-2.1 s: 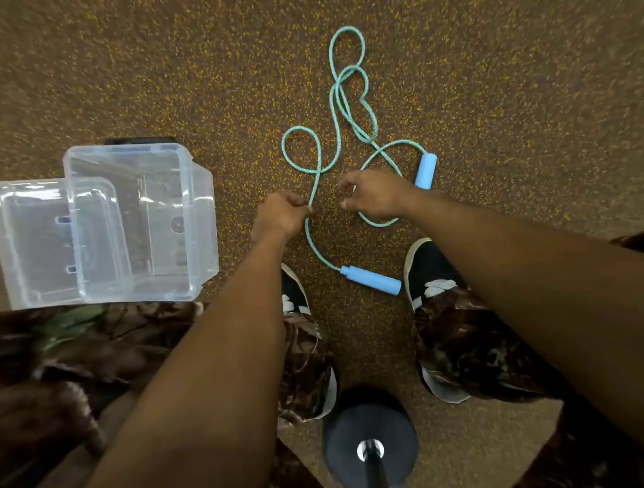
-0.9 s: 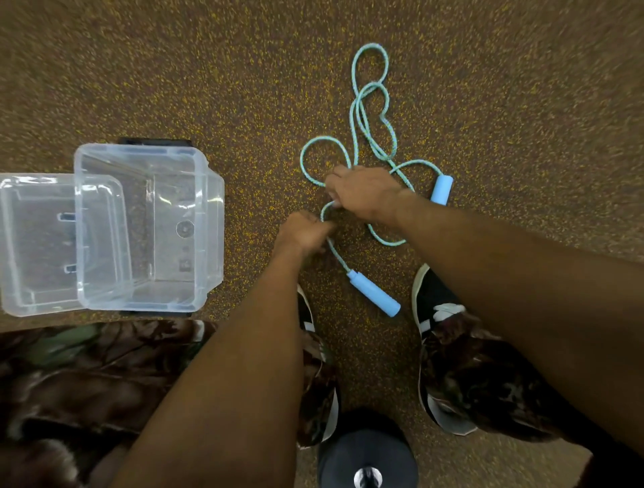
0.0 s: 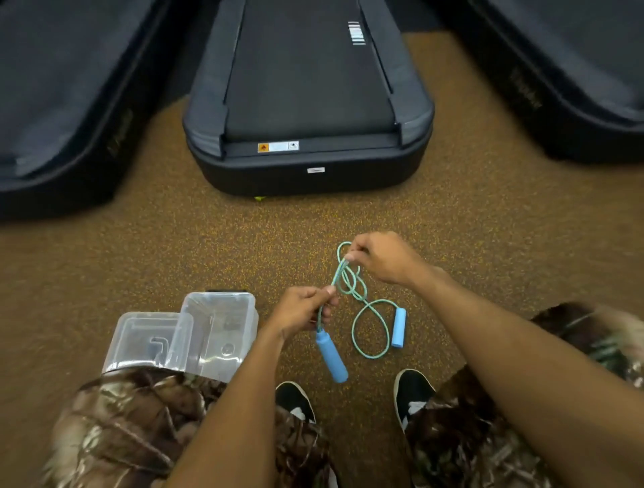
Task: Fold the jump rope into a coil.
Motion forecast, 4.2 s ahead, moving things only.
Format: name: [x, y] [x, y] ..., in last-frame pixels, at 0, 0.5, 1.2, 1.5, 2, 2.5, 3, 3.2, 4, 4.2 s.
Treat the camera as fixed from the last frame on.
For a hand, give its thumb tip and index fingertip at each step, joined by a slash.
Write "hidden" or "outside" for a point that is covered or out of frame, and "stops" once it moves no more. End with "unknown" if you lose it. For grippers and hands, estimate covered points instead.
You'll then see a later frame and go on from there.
teal jump rope with blue handles: [354, 290] [356, 289] [365, 287] [360, 278] [362, 276] [356, 285] [353, 284] [353, 291] [342, 262] [341, 271]
left hand: [333, 289]/[338, 305] [321, 224]/[325, 251] [358, 221]/[385, 235] [344, 170]/[375, 182] [306, 95]/[345, 102] [318, 135]/[354, 147] [304, 144]/[338, 162] [331, 180]/[361, 195] [342, 185]/[375, 200] [350, 186]/[379, 212]
right hand: [345, 253]/[350, 258] [378, 186]/[398, 205] [419, 121]/[412, 152] [390, 171]/[383, 186] [375, 203]/[373, 208] [341, 232]/[354, 236] [371, 274]/[374, 268] [354, 248]/[374, 254] [342, 167]/[350, 172] [345, 151]/[351, 168]

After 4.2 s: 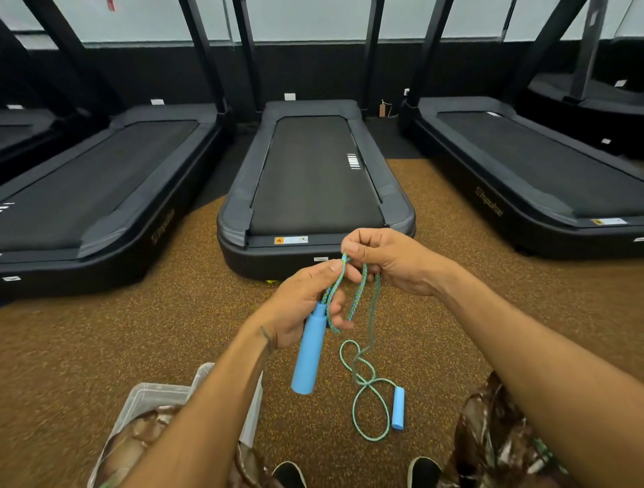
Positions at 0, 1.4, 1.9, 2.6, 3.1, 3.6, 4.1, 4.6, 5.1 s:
teal jump rope with blue handles: [340, 327] [335, 305] [331, 311] [333, 316] [337, 315] [338, 313] [341, 311] [332, 284] [320, 296]
left hand: [345, 266]/[362, 282] [306, 236]/[320, 219] [338, 263]/[350, 243] [335, 262]/[351, 265] [340, 257]/[354, 274] [335, 258]/[362, 254] [342, 257]/[362, 246] [317, 226]/[333, 207] [314, 239]/[330, 225]
right hand: [342, 247]/[346, 256] [338, 319]/[348, 323] [340, 299]/[346, 290] [335, 254]/[338, 260] [338, 240]/[344, 256] [341, 228]/[354, 250] [349, 234]/[336, 246] [352, 293]/[346, 306] [329, 330]/[354, 330]

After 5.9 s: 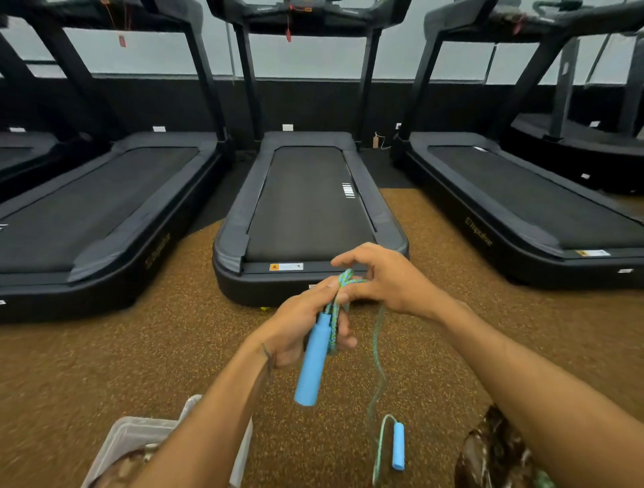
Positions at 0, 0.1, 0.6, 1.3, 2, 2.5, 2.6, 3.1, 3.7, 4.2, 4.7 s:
teal jump rope with blue handles: [333, 332] [334, 325] [340, 327] [341, 314] [341, 299] [316, 262] [311, 263] [329, 306] [337, 302] stops
left hand: [341, 282]/[358, 294] [342, 279]/[356, 295] [346, 287]/[361, 293] [344, 283]/[363, 272] [334, 258]/[354, 248] [307, 215]/[324, 204] [299, 218]/[315, 207] [346, 282]/[359, 267] [345, 261]/[359, 276] [347, 293]/[361, 292] [338, 269]/[360, 274]
right hand: [336, 298]/[332, 267] [335, 292]/[329, 275] [337, 268]/[343, 283] [341, 244]/[341, 261] [344, 243]/[329, 256] [342, 297]/[338, 311] [337, 307]/[339, 321] [329, 318]/[333, 312] [338, 267]/[337, 259] [337, 259]/[337, 265] [340, 247]/[339, 252]

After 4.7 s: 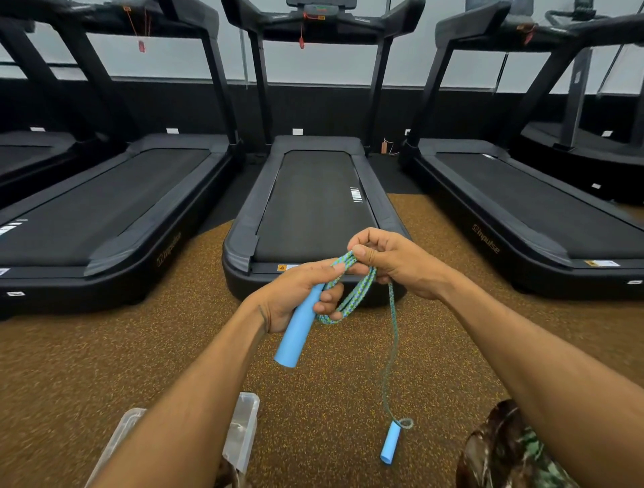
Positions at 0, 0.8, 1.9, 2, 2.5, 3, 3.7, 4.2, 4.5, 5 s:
teal jump rope with blue handles: [347, 297] [350, 302] [323, 275] [324, 278] [332, 296] [347, 313] [347, 311] [356, 307] [350, 318] [346, 296]
left hand: [347, 268]/[368, 274] [351, 275]/[371, 275] [308, 236]/[318, 231] [310, 241]/[322, 234] [338, 255]/[352, 257] [359, 269]/[360, 299] [353, 327]/[353, 320] [355, 307]/[363, 304] [352, 306]/[371, 306] [341, 270]/[367, 266]
right hand: [350, 248]/[349, 252] [353, 250]/[351, 258] [353, 333]/[371, 341] [346, 330]/[367, 334] [344, 308]/[350, 299] [346, 289]/[343, 278] [360, 298]/[346, 285] [371, 292]/[357, 290] [359, 298]/[347, 294] [360, 300]/[346, 304]

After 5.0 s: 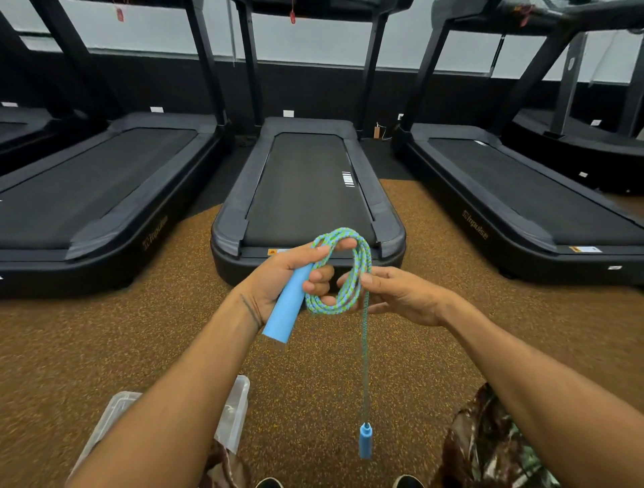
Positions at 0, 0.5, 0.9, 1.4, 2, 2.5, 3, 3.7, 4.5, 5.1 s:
teal jump rope with blue handles: [337, 277] [329, 289] [335, 316] [345, 312] [328, 265] [319, 261] [328, 296] [336, 319] [338, 317] [328, 300]
left hand: [332, 251]/[359, 246] [328, 266]/[333, 274] [338, 312]/[351, 324] [351, 297]/[351, 314] [315, 233]/[320, 244] [308, 230]/[311, 246] [341, 268]/[342, 287] [355, 307]/[351, 316] [347, 310]/[345, 314] [330, 284]/[327, 289]
right hand: [352, 280]/[336, 286] [358, 287]/[343, 289] [344, 298]/[333, 299] [357, 293]/[355, 301] [363, 309]/[354, 323] [343, 301]/[356, 310] [335, 313]/[339, 293] [351, 312]/[347, 298] [352, 294]/[349, 297] [377, 293]/[369, 314]

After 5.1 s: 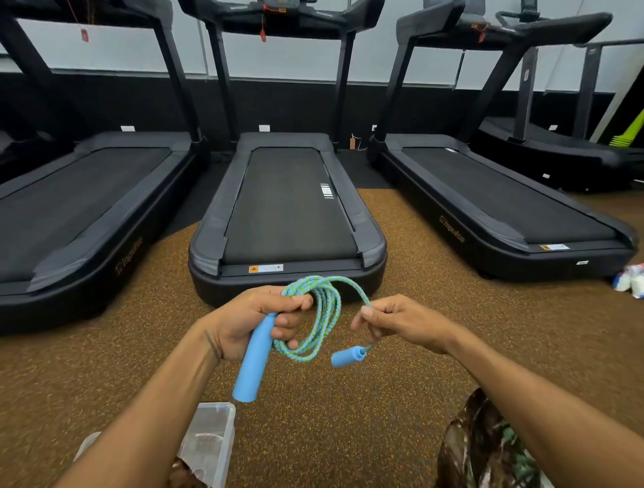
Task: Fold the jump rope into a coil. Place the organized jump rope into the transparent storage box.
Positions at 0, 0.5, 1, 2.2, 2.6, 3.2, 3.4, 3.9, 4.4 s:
teal jump rope with blue handles: [310, 320] [292, 283] [300, 284] [314, 355] [306, 333] [264, 290] [248, 281] [225, 304] [188, 389]
left hand: [310, 305]/[308, 309] [276, 259]/[277, 262] [303, 267]/[306, 275] [312, 372]/[319, 364] [301, 334]/[315, 324] [256, 281]/[255, 251] [240, 275]/[234, 244] [212, 312]/[223, 292] [176, 387]/[175, 372]
right hand: [360, 309]/[353, 330] [343, 341]/[348, 347] [323, 325]/[335, 328] [322, 374]/[303, 324] [320, 332]/[299, 295] [274, 277]/[262, 263] [261, 274]/[251, 260] [239, 291]/[234, 277] [196, 375]/[195, 365]

